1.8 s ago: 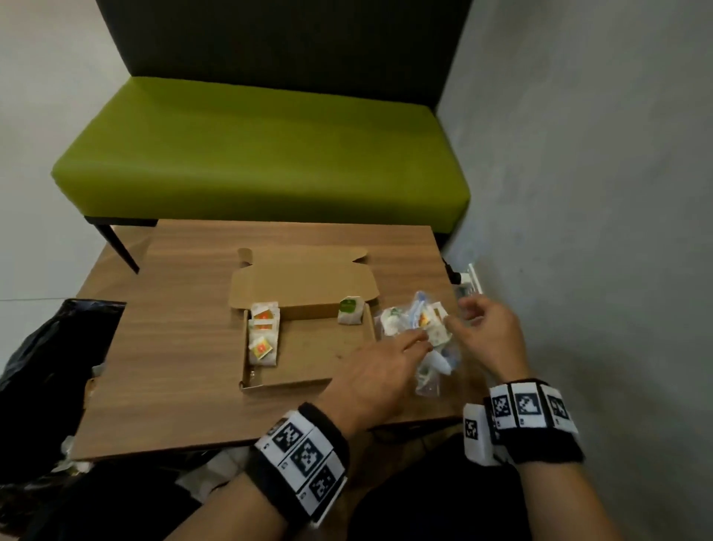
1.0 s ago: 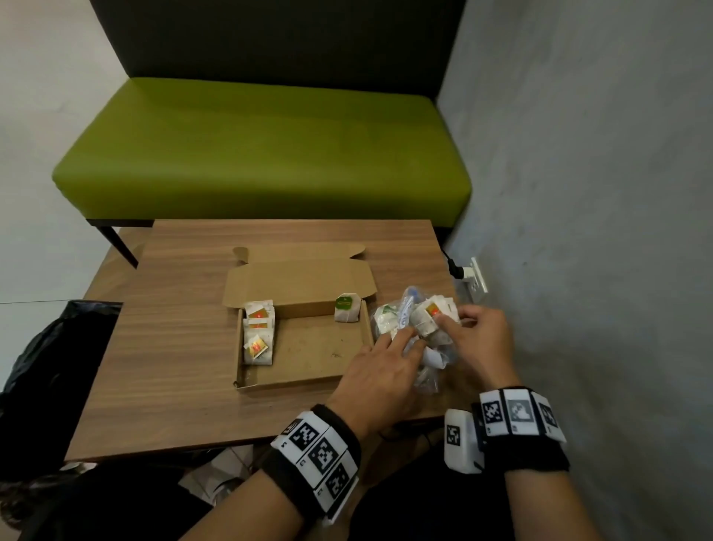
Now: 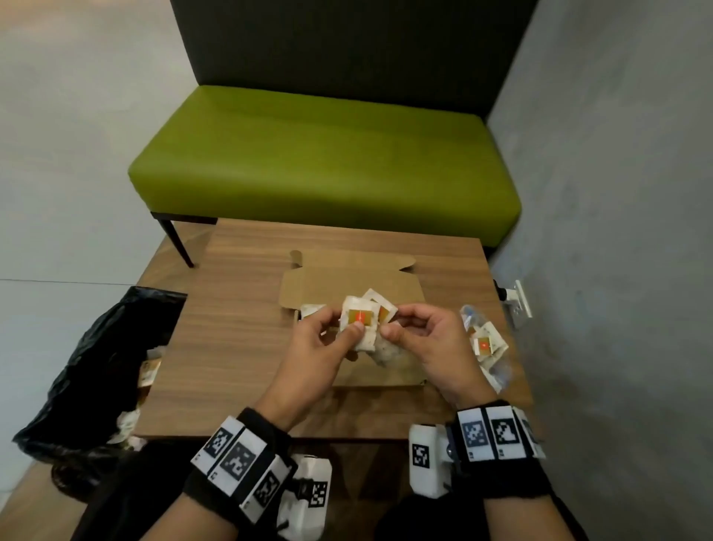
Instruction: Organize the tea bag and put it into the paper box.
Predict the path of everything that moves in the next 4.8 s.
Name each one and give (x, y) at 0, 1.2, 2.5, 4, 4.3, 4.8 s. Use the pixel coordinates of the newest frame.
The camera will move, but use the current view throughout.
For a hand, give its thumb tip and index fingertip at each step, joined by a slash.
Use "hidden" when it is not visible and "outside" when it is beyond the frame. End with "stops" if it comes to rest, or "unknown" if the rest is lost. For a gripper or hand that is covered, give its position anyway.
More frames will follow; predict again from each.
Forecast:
tea bag with orange tag: (380, 309) (280, 313) (220, 311) (275, 356) (268, 355) (264, 357)
tea bag with orange tag: (359, 320) (367, 307) (255, 320) (258, 323) (265, 323) (261, 319)
left hand: (359, 324)/(365, 313) (288, 322)/(306, 306) (258, 321)/(265, 312) (232, 336)/(237, 330) (252, 339)/(258, 317) (261, 340)/(264, 327)
right hand: (380, 329)/(384, 312) (370, 302)/(374, 289) (276, 318)/(272, 312) (313, 354)/(321, 352) (317, 348)/(328, 346) (306, 358)/(322, 364)

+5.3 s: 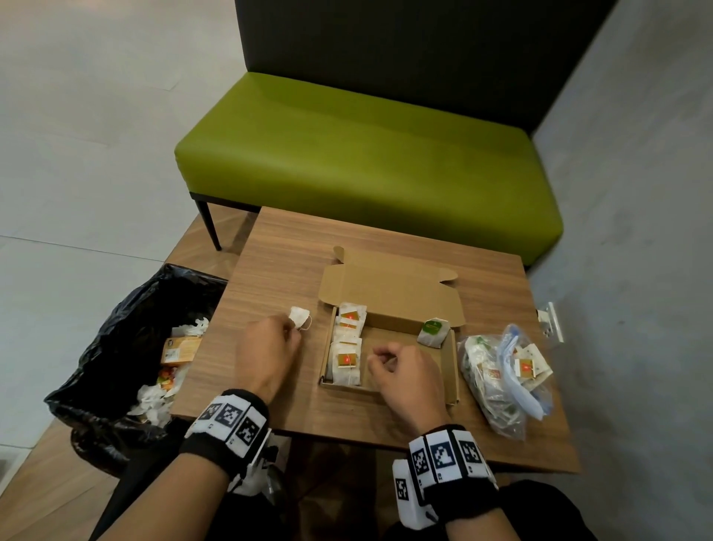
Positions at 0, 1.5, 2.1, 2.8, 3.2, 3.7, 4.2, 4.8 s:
tea bag with orange tag: (299, 318) (348, 318) (366, 326) (389, 362) (391, 380) (382, 376) (371, 353) (384, 340)
left hand: (294, 325)/(297, 331) (347, 318)/(353, 317) (370, 325)/(369, 326) (386, 358)/(390, 364) (393, 378)/(392, 384) (380, 364)/(379, 377) (367, 351)/(372, 342) (329, 339)/(335, 329)
right hand: (369, 352)/(370, 346) (369, 379)/(374, 363) (362, 365)/(358, 364) (400, 340)/(403, 326) (393, 344)/(391, 343) (389, 363)/(383, 357) (394, 353)/(386, 338) (386, 345)/(386, 345)

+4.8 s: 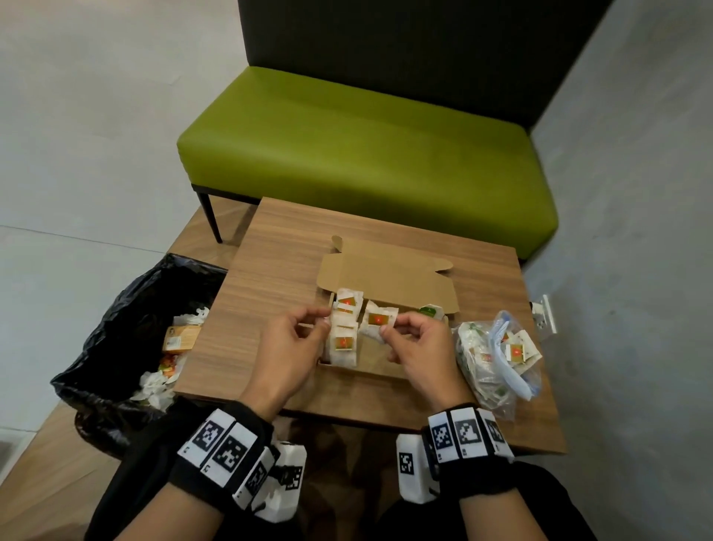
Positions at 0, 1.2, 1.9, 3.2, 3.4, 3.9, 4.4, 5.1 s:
clear plastic zip bag: (497, 364) (497, 364) (497, 364) (533, 365) (511, 348) stops
tea bag with orange tag: (379, 321) (341, 345) stops
tea bag with orange tag: (521, 351) (521, 351) (521, 351) (528, 325) (462, 323) (393, 306) (395, 299) (374, 310)
left hand: (326, 320)/(332, 311) (325, 348)/(322, 357) (331, 345)/(317, 347) (493, 334)/(485, 314) (468, 327)/(472, 319) (394, 309)/(396, 309) (367, 300)/(364, 287) (326, 320)/(328, 318)
right hand: (381, 327)/(381, 327) (334, 357)/(353, 357) (365, 345)/(369, 353) (528, 329)/(530, 319) (464, 330)/(465, 317) (405, 317)/(409, 310) (396, 310)/(401, 313) (373, 316)/(384, 323)

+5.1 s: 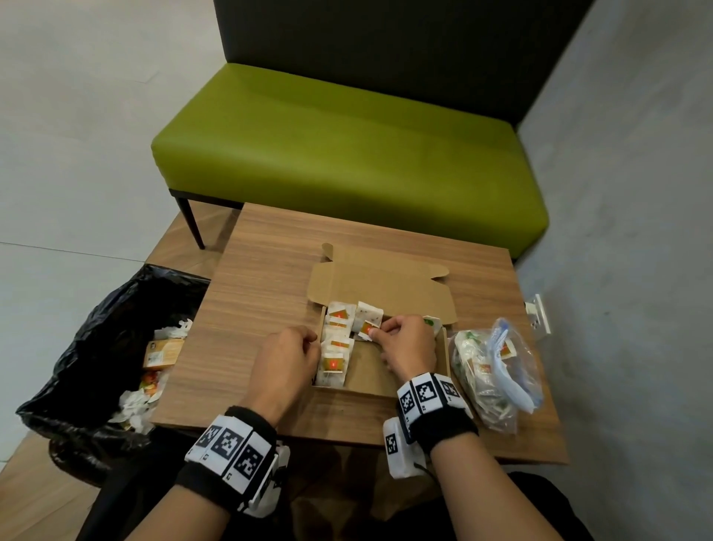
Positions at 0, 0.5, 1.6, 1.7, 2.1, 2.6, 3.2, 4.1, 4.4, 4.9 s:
clear plastic zip bag: (496, 374) (496, 374) (515, 375) (512, 375) (504, 368) (512, 365) (504, 363) (514, 363) (519, 363) (512, 365)
tea bag with orange tag: hidden hidden hidden hidden hidden hidden hidden hidden (567, 327) (529, 335)
tea bag with orange tag: hidden hidden hidden hidden hidden hidden hidden (523, 341) (548, 330) (496, 348)
left hand: (317, 337)/(318, 333) (342, 332)/(339, 321) (481, 405)/(488, 378) (484, 403)/(491, 377) (480, 400)/(485, 376) (510, 368)/(485, 353) (492, 369)/(481, 326) (509, 366)/(487, 322) (516, 366)/(497, 318) (484, 350)/(483, 340)
right hand: (366, 327)/(378, 335) (430, 313)/(431, 323) (511, 368)/(513, 361) (506, 368)/(513, 349) (496, 355)/(506, 355) (496, 355)/(506, 320) (491, 352)/(499, 330) (520, 341)/(523, 330) (544, 332)/(545, 326) (487, 345)/(481, 334)

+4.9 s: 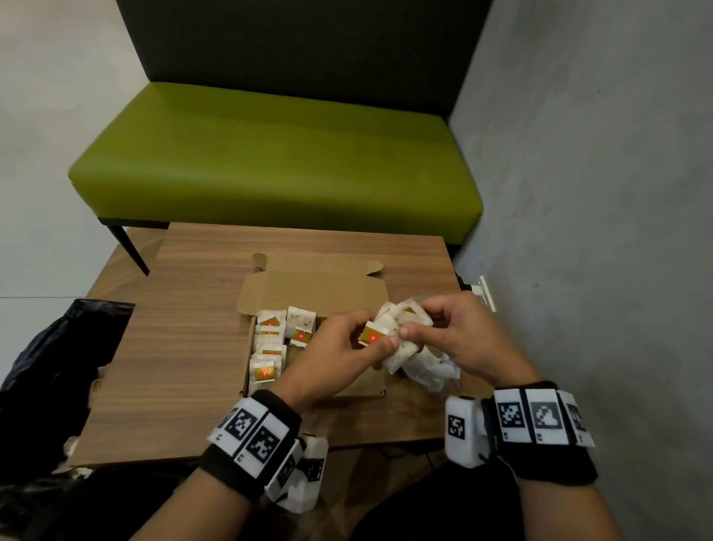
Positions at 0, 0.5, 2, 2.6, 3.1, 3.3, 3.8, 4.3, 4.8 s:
tea bag with orange tag: (399, 344) (329, 330) (343, 326) (348, 326) (272, 352) (267, 355) (281, 373) (292, 382) (282, 353)
tea bag with orange tag: (409, 316) (317, 299) (290, 308) (270, 320) (200, 365) (159, 378) stops
tea bag with orange tag: (377, 332) (301, 317) (258, 312) (242, 316) (187, 357) (143, 367) stops
left hand: (396, 336)/(397, 327) (332, 320)/(333, 315) (292, 307)/(301, 303) (273, 319)/(279, 315) (210, 356)/(185, 344) (215, 335)/(195, 310) (282, 365)/(289, 369) (294, 371)/(303, 373) (280, 343)/(262, 330)
right hand: (400, 331)/(395, 322) (338, 329)/(343, 310) (347, 331)/(349, 324) (350, 328)/(356, 326) (273, 357)/(281, 354) (269, 361)/(275, 358) (302, 346)/(293, 349) (309, 352)/(306, 351) (294, 357)/(282, 343)

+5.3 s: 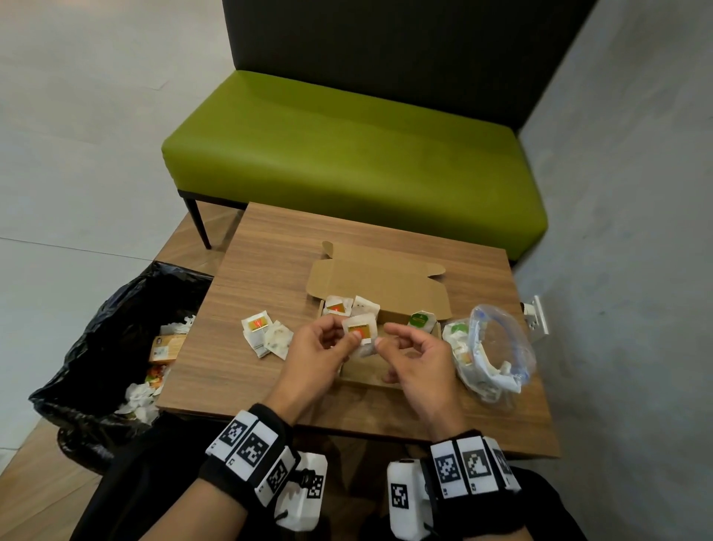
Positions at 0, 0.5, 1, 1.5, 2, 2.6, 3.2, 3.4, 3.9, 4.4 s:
tea bag with orange tag: (278, 339) (278, 339) (278, 339) (278, 339) (265, 341) (280, 330) (343, 321) (353, 320) (332, 291) (344, 319)
left hand: (358, 333)/(361, 329) (351, 324)/(350, 313) (317, 345)/(317, 336) (249, 333)/(254, 327) (279, 332)/(270, 327) (306, 324)/(305, 297) (354, 314)/(357, 317) (353, 311)/(354, 320) (335, 289)/(339, 292) (341, 317)/(341, 314)
right hand: (374, 340)/(378, 326) (375, 328)/(371, 334) (365, 324)/(367, 334) (377, 322)/(381, 331) (377, 326)/(377, 334) (312, 334)/(310, 312) (371, 353)/(379, 310) (341, 351)/(351, 306) (334, 361)/(333, 348) (360, 336)/(358, 319)

